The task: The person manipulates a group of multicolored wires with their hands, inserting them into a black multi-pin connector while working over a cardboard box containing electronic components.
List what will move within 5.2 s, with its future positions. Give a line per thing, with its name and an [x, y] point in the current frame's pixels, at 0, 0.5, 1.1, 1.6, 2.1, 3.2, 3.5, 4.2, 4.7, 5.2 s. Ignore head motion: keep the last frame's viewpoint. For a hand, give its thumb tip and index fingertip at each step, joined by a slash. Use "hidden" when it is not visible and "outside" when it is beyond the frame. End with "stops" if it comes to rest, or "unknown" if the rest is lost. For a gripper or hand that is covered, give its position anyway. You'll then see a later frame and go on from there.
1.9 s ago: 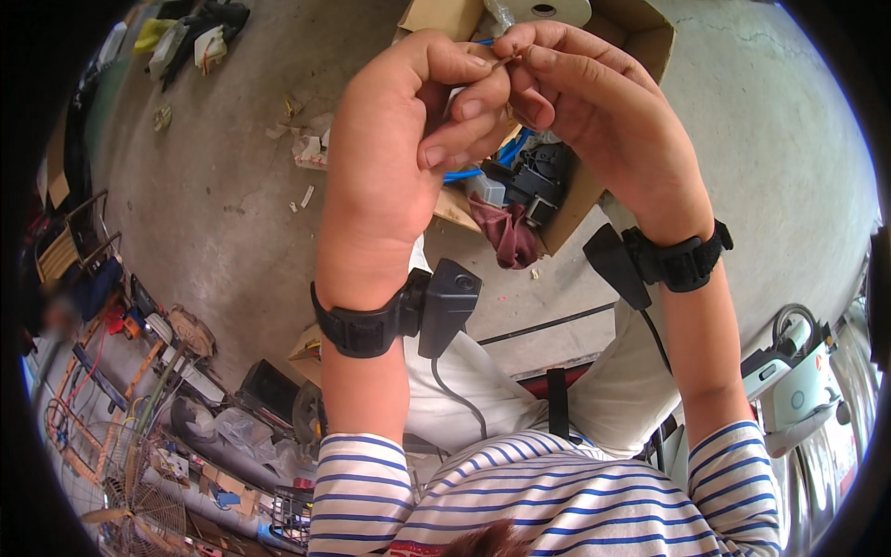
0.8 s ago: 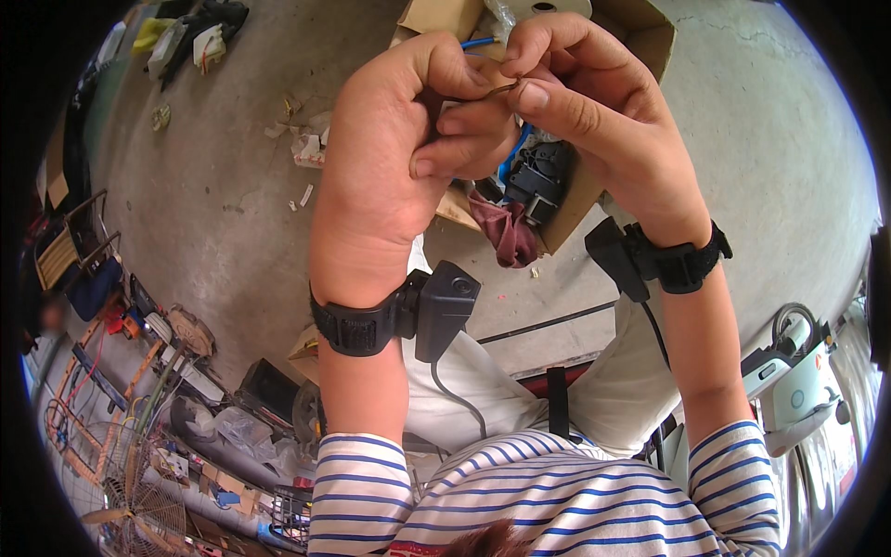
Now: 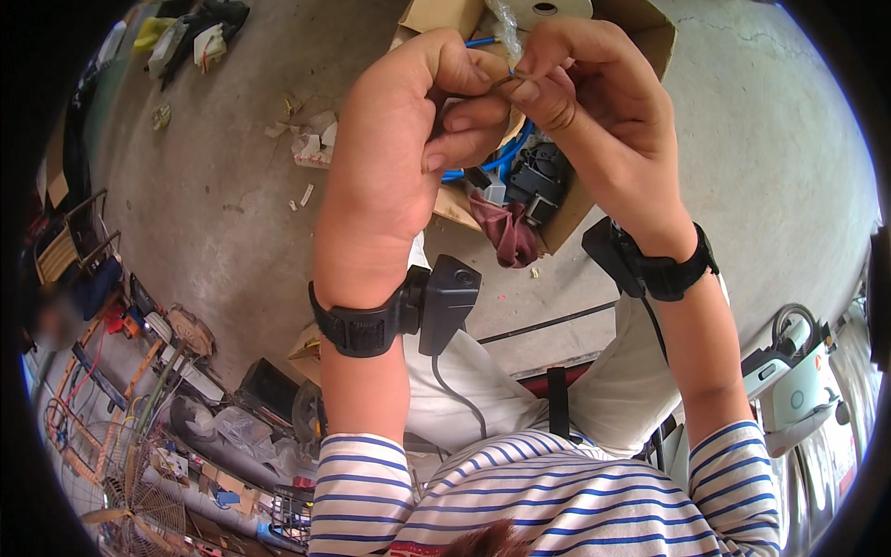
bundle of thin multicolored wires: [503, 81] [506, 83] [504, 69] [510, 55] [512, 66] [510, 57] [510, 61] [508, 59] [511, 58] [534, 47]
left hand: [473, 69]/[465, 109] [477, 55]/[459, 103] [469, 58]/[441, 107] [482, 43]/[458, 94] [496, 47]/[483, 82] [488, 44]/[466, 99] [490, 46]/[468, 100] [485, 45]/[459, 97] [492, 47]/[464, 88] [541, 60]/[535, 95]
right hand: [525, 97]/[531, 59] [531, 96]/[516, 61] [532, 84]/[525, 53] [540, 68]/[524, 47] [531, 70]/[509, 58] [530, 73]/[527, 41] [530, 71]/[527, 39] [529, 73]/[524, 44] [530, 73]/[524, 44] [561, 57]/[559, 32]

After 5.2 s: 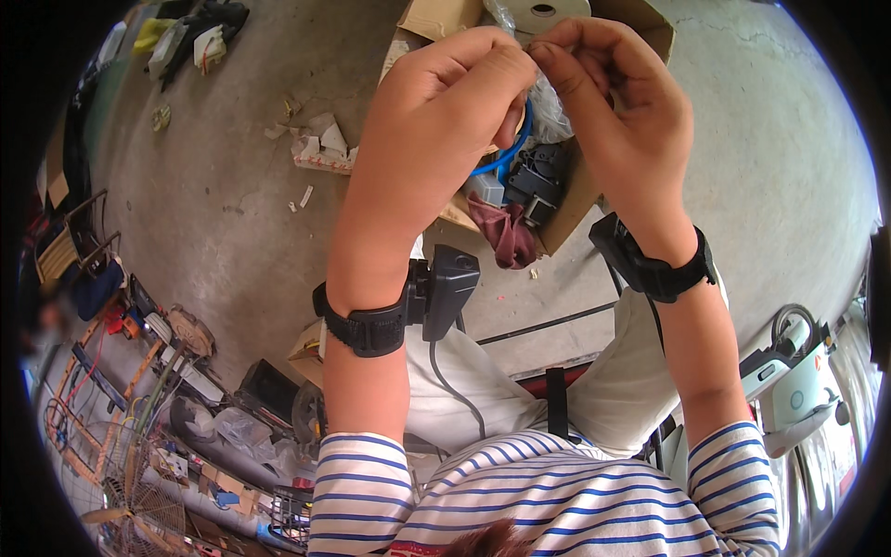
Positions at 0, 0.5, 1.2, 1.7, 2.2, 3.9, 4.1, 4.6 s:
bundle of thin multicolored wires: [525, 49] [497, 32] [517, 41] [532, 53] [525, 60] [543, 73] [536, 73] [511, 83]
left hand: [531, 62]/[525, 98] [484, 42]/[491, 86] [512, 49]/[518, 86] [528, 64]/[534, 92] [514, 66]/[517, 105] [524, 84]/[511, 90] [529, 83]/[511, 98] [486, 70]/[481, 116]
right hand: [553, 58]/[551, 33] [546, 60]/[522, 33] [553, 47]/[524, 42] [563, 45]/[529, 45] [568, 48]/[529, 58] [542, 66]/[592, 99] [546, 63]/[596, 100] [536, 95]/[526, 82]

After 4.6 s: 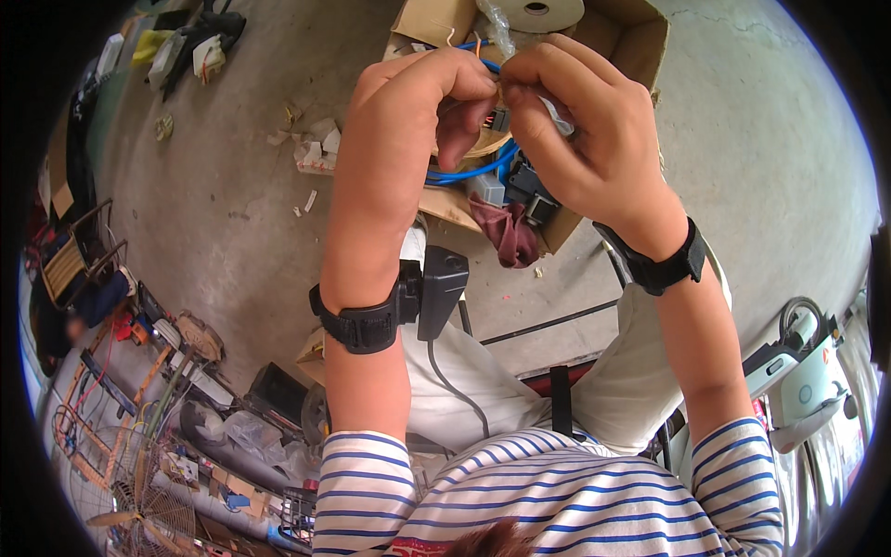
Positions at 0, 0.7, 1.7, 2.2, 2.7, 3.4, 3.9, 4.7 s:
bundle of thin multicolored wires: [497, 85] [525, 73] [521, 79] [502, 66] [496, 78] [510, 83] [526, 76] [530, 91]
left hand: [470, 74]/[469, 118] [508, 77]/[505, 83] [499, 76]/[496, 113] [477, 63]/[481, 100] [467, 66]/[468, 108] [481, 74]/[486, 115] [504, 88]/[501, 119] [508, 99]/[501, 129]
right hand: [523, 95]/[513, 83] [546, 61]/[569, 96] [555, 55]/[583, 107] [537, 59]/[538, 99] [516, 81]/[510, 65] [534, 87]/[525, 77] [550, 79]/[584, 104] [565, 94]/[603, 124]

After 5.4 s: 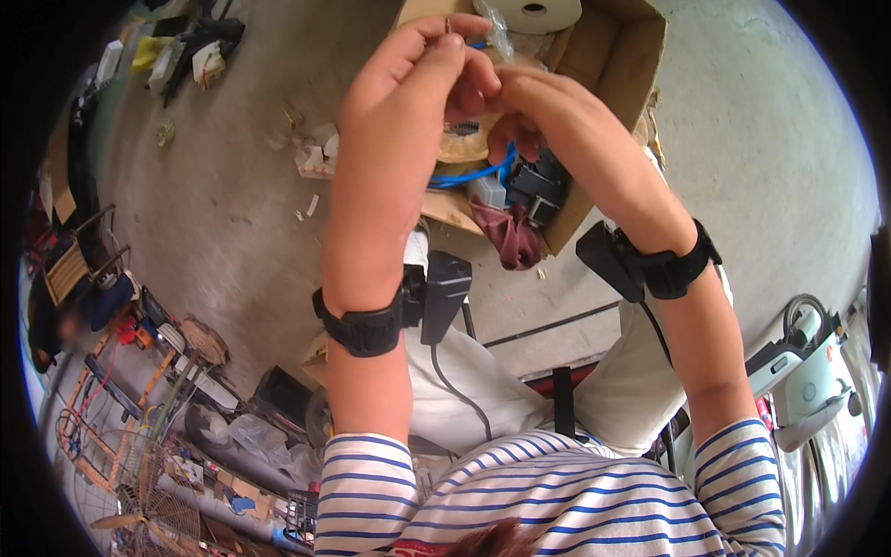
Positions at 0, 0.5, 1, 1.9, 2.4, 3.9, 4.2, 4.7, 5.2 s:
bundle of thin multicolored wires: [459, 45] [494, 64] [493, 66] [491, 65] [496, 65] [500, 50] [489, 52] [481, 55] [487, 74]
left hand: [456, 39]/[494, 41] [478, 64]/[490, 62] [485, 77]/[491, 71] [494, 81]/[497, 80] [490, 80]/[471, 31] [488, 76]/[490, 53] [477, 67]/[488, 46] [462, 57]/[456, 47] [457, 47]/[458, 63]
right hand: [505, 99]/[472, 104] [524, 56]/[512, 31] [512, 68]/[506, 29] [512, 62]/[513, 31] [523, 52]/[523, 31] [531, 45]/[521, 29] [525, 50]/[518, 31] [518, 56]/[521, 29] [509, 72]/[516, 41]

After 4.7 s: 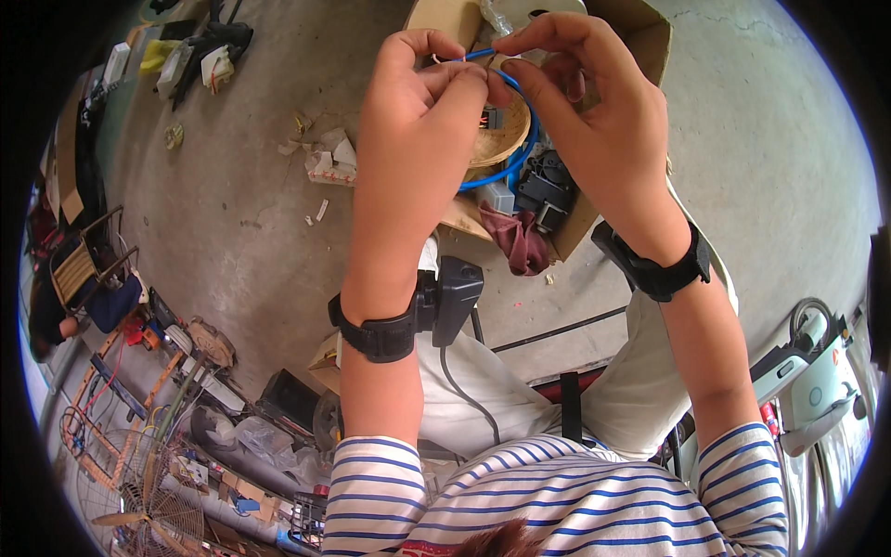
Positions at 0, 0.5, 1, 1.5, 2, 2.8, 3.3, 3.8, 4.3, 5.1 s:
bundle of thin multicolored wires: [490, 63] [496, 82] [498, 87] [505, 86] [503, 94] [504, 97] [496, 95] [501, 102] [502, 104] [491, 83]
left hand: [471, 65]/[465, 55] [467, 55]/[468, 71] [474, 61]/[475, 76] [481, 66]/[472, 61] [469, 55]/[466, 91] [471, 59]/[473, 92] [468, 53]/[475, 81] [477, 55]/[483, 91] [483, 62]/[487, 83] [481, 61]/[486, 71]
right hand: [526, 63]/[528, 37] [517, 80]/[524, 50] [521, 90]/[529, 59] [523, 76]/[504, 71] [522, 96]/[514, 71] [524, 98]/[519, 75] [522, 98]/[511, 77] [523, 103]/[522, 89] [518, 85]/[506, 124] [512, 82]/[495, 99]

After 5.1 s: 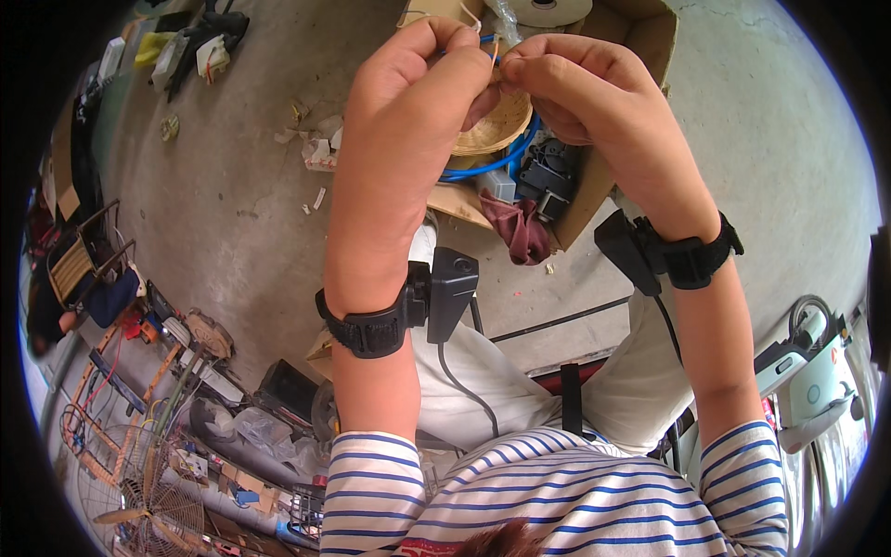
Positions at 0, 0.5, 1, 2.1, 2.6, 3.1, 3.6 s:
bundle of thin multicolored wires: [496, 64] [493, 64] [484, 60] [520, 50] [529, 50] stops
left hand: [486, 40]/[491, 52] [465, 50]/[462, 58] [457, 45]/[448, 56] [488, 43]/[481, 12] [486, 48]/[493, 24] [479, 43]/[486, 24] [478, 49]/[489, 25]
right hand: [517, 64]/[499, 82] [537, 41]/[504, 56] [514, 66]/[512, 48] [551, 42]/[544, 63] [547, 55]/[564, 73] [547, 33]/[537, 60] [544, 31]/[540, 60]

